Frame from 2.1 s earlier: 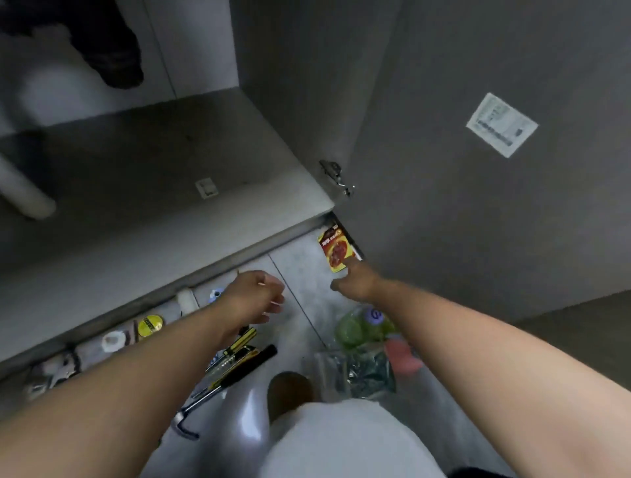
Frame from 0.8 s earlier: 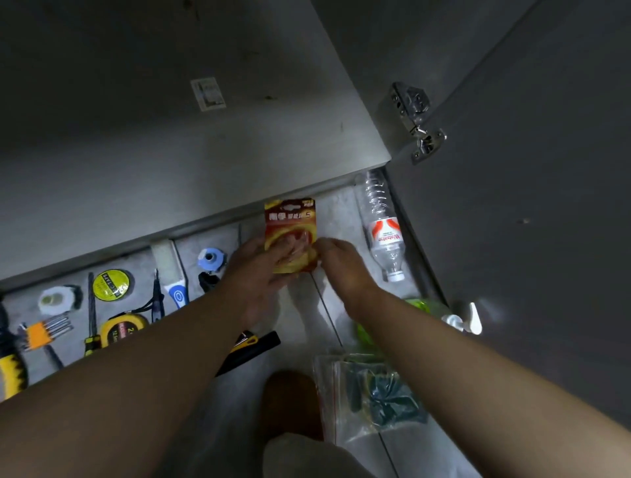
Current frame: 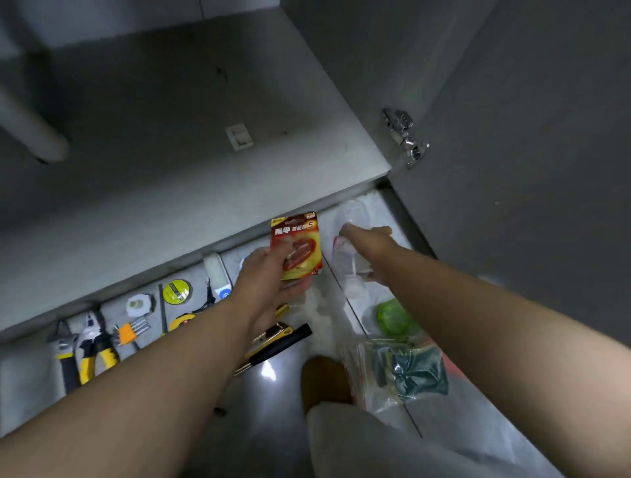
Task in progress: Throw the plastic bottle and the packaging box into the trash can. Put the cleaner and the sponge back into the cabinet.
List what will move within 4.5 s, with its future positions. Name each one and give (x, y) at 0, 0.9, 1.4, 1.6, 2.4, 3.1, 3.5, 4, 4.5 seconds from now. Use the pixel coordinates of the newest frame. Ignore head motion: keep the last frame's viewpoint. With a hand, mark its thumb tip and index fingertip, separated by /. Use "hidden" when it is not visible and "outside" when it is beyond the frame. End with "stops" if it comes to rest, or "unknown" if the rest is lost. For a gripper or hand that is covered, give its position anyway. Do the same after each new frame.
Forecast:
red and yellow battery package: (297, 245) outside outside hidden outside hidden hidden hidden hidden
clear water bottle with white cap: (351, 246) hidden outside outside outside hidden hidden hidden hidden
pink spray bottle: (451, 365) (451, 365) (451, 365) hidden hidden (482, 373) (499, 355) (441, 225) (311, 252)
green soap bottle with white pump: (451, 306) (451, 306) (451, 306) (451, 306) (451, 306) (451, 306) (451, 306) (451, 306) (439, 293)
left hand: (292, 237)/(296, 248) outside outside outside outside (502, 307)/(488, 308) (424, 340)/(429, 317) (447, 282)/(424, 220) (341, 280)/(305, 245)
right hand: (342, 230)/(372, 233) outside outside outside outside (528, 403)/(533, 355) (536, 348)/(547, 351) (497, 218)/(500, 201) (463, 288)/(469, 287)

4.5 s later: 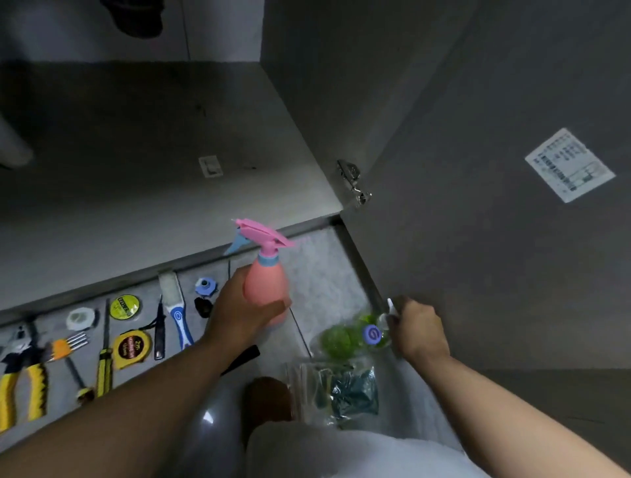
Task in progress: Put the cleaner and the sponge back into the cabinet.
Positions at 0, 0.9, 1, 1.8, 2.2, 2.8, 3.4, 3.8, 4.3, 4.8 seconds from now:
pink spray bottle: (265, 274) (280, 261) (302, 266) (337, 259) stops
green soap bottle with white pump: (376, 319) (328, 228) stops
green cleaner bottle with purple cap: (348, 340) (348, 340) (348, 340) (348, 340) (348, 340) (312, 279) (303, 242) (309, 238) stops
clear bag of sponges: (339, 391) (339, 391) (339, 391) (339, 391) (339, 391) (339, 391) (339, 391) (339, 391) (347, 391) (347, 317)
left hand: (289, 301)/(261, 268) (297, 293)/(271, 259) (312, 300)/(289, 261) (296, 320)/(294, 311) (311, 328)/(314, 317) (315, 308)/(295, 258) (318, 257)/(301, 230) (311, 254)/(296, 238) (343, 402)/(334, 366) (340, 329)/(335, 315)
right hand: (393, 315)/(398, 315) (304, 268)/(303, 241) (289, 280)/(294, 261) (332, 263)/(345, 262) (375, 330)/(359, 313) (306, 276)/(316, 258) (323, 289)/(322, 272) (329, 290)/(331, 279) (341, 399)/(338, 420) (354, 321)/(352, 323)

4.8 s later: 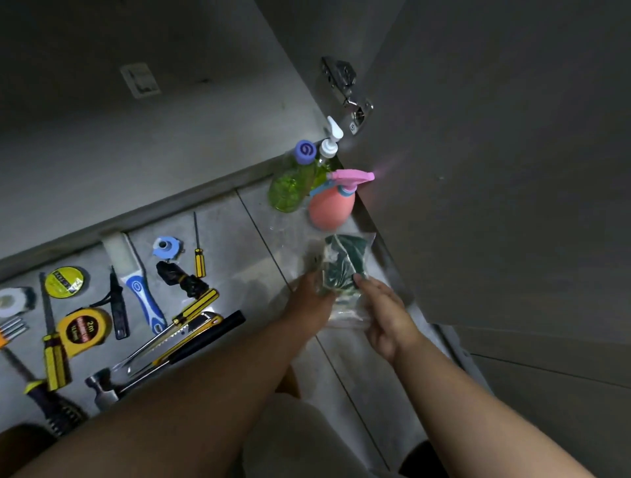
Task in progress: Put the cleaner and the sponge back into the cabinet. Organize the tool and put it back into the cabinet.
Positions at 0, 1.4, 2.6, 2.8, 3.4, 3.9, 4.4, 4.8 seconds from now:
clear bag of sponges: (345, 271) (358, 254) stops
small black bundle: (181, 279) (181, 279) (220, 281) (256, 262) (295, 231) stops
tape roll with yellow label: (65, 282) (65, 282) (69, 276) (79, 281) (114, 296) (226, 287) (309, 263) (313, 260)
claw hammer with black handle: (168, 359) (193, 346) (166, 362) stops
left hand: (337, 287)/(331, 269) (165, 370)/(162, 345) (49, 314)/(85, 265) (43, 313)/(87, 272) (110, 304)/(111, 282) (223, 288)/(220, 283) (179, 319)/(191, 316) (152, 297)/(131, 298)
right hand: (354, 277)/(352, 278) (228, 342)/(219, 313) (221, 299)/(226, 299) (255, 273)/(258, 276) (291, 249)/(313, 238) (209, 307)/(224, 276) (308, 272)/(321, 255) (280, 287)/(290, 265)

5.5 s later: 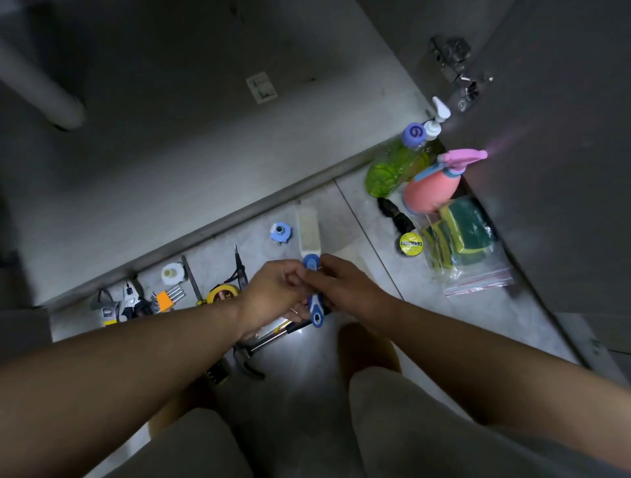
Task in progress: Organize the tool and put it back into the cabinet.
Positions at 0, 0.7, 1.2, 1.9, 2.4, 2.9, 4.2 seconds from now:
blue and white brush: (312, 264) (439, 325) (434, 295) (425, 336) stops
small blue fitting: (281, 232) (281, 232) (281, 232) (277, 237) (322, 249) (335, 198) (330, 196)
small white fitting: (173, 273) (173, 273) (173, 273) hidden hidden (245, 275) (342, 214)
left hand: (310, 293)/(316, 291) (327, 288)/(328, 291) (269, 301)/(272, 301) (191, 305)/(206, 266) (170, 292)/(187, 258) (253, 289)/(259, 270) (187, 332)/(195, 317)
right hand: (302, 269)/(303, 272) (444, 347)/(445, 349) (439, 318)/(446, 312) (282, 251)/(265, 225) (317, 259)/(310, 244) (331, 207)/(335, 190) (331, 255)/(337, 236)

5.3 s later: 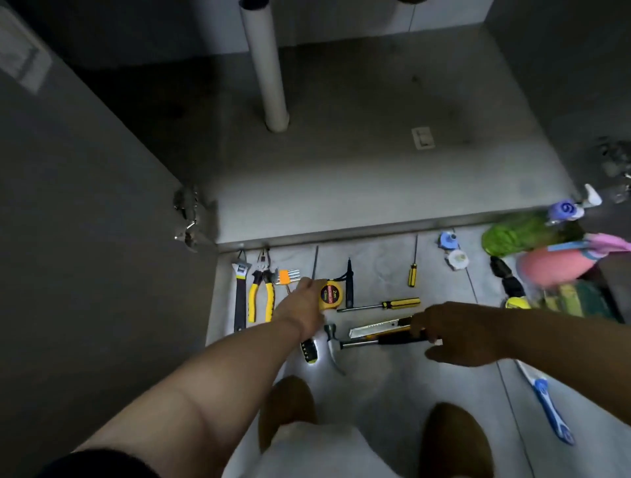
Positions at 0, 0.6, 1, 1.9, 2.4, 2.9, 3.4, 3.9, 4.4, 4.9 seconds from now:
yellow tape measure: (330, 294) (360, 299) (447, 287) (462, 292) (471, 295) stops
hex key set in orange holder: (286, 277) (286, 277) (295, 274) (373, 271) (404, 248) (393, 247) stops
yellow utility knife: (381, 327) (381, 327) (381, 327) (381, 327) (381, 327) (392, 321) (448, 285) (441, 284) (434, 284) (434, 284)
claw hammer with black handle: (380, 340) (380, 340) (380, 340) (380, 340) (380, 340) (380, 340) (380, 340) (380, 340) (377, 343) (389, 322)
adjustable wrench: (241, 292) (241, 292) (241, 292) (241, 292) (241, 292) (241, 292) (241, 292) (243, 278) (276, 278) (316, 279)
yellow and black pliers: (261, 286) (261, 286) (261, 286) (261, 286) (261, 286) (261, 286) (261, 286) (264, 276) (295, 282) (333, 286)
yellow striped screwdriver: (314, 266) (314, 266) (314, 266) (314, 266) (314, 266) (314, 266) (314, 266) (314, 266) (314, 266) (352, 271)
bit driver with black and yellow grip: (309, 348) (309, 348) (309, 348) (309, 348) (309, 348) (309, 348) (309, 348) (309, 348) (313, 324) (353, 288)
left hand: (317, 317)/(325, 281) (369, 316)/(355, 285) (284, 289)/(292, 269) (371, 269)/(368, 266) (354, 314)/(359, 311) (380, 328)/(388, 317) (354, 286)/(355, 284) (274, 295)/(250, 277) (309, 303)/(284, 289) (325, 292)/(328, 299)
right hand: (422, 349)/(410, 331) (359, 284)/(358, 284) (451, 288)/(452, 278) (390, 278)/(384, 278) (407, 254)/(407, 256) (409, 328)/(390, 309) (443, 296)/(459, 291) (431, 297)/(436, 273) (391, 345)/(373, 323) (388, 338)/(397, 330)

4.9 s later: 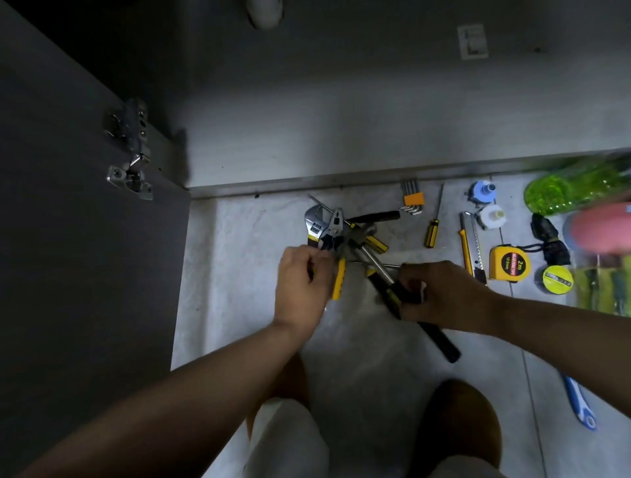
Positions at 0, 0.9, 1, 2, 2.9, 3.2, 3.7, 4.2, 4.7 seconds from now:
claw hammer with black handle: (402, 294) (224, 256) (221, 255) (206, 251) stops
adjustable wrench: (314, 237) (309, 256) (309, 256) (289, 245) (242, 245) (242, 245) (242, 245) (242, 245) (245, 240)
yellow and black pliers: (334, 248) (321, 241) (322, 241) (353, 249) (305, 256) (297, 264) (279, 249) (278, 247) (278, 255)
yellow striped screwdriver: (360, 231) (352, 226) (352, 226) (352, 226) (352, 226) (352, 226) (357, 228) (324, 250) (301, 268)
black tweezers: (374, 217) (374, 217) (374, 217) (374, 217) (374, 217) (374, 217) (374, 217) (374, 217) (344, 219)
left hand: (325, 253)/(328, 262) (241, 254)/(235, 256) (233, 256)/(229, 252) (301, 271)/(287, 268) (292, 251)/(300, 264) (292, 266)/(302, 267) (302, 270)/(267, 251) (301, 273)/(268, 251) (253, 271)/(251, 253)
right hand: (399, 314)/(411, 303) (325, 267)/(314, 245) (324, 270)/(317, 244) (347, 294)/(343, 252) (295, 297)/(294, 258) (315, 286)/(311, 266) (386, 241)/(380, 219) (338, 272)/(348, 267) (363, 231)/(357, 205)

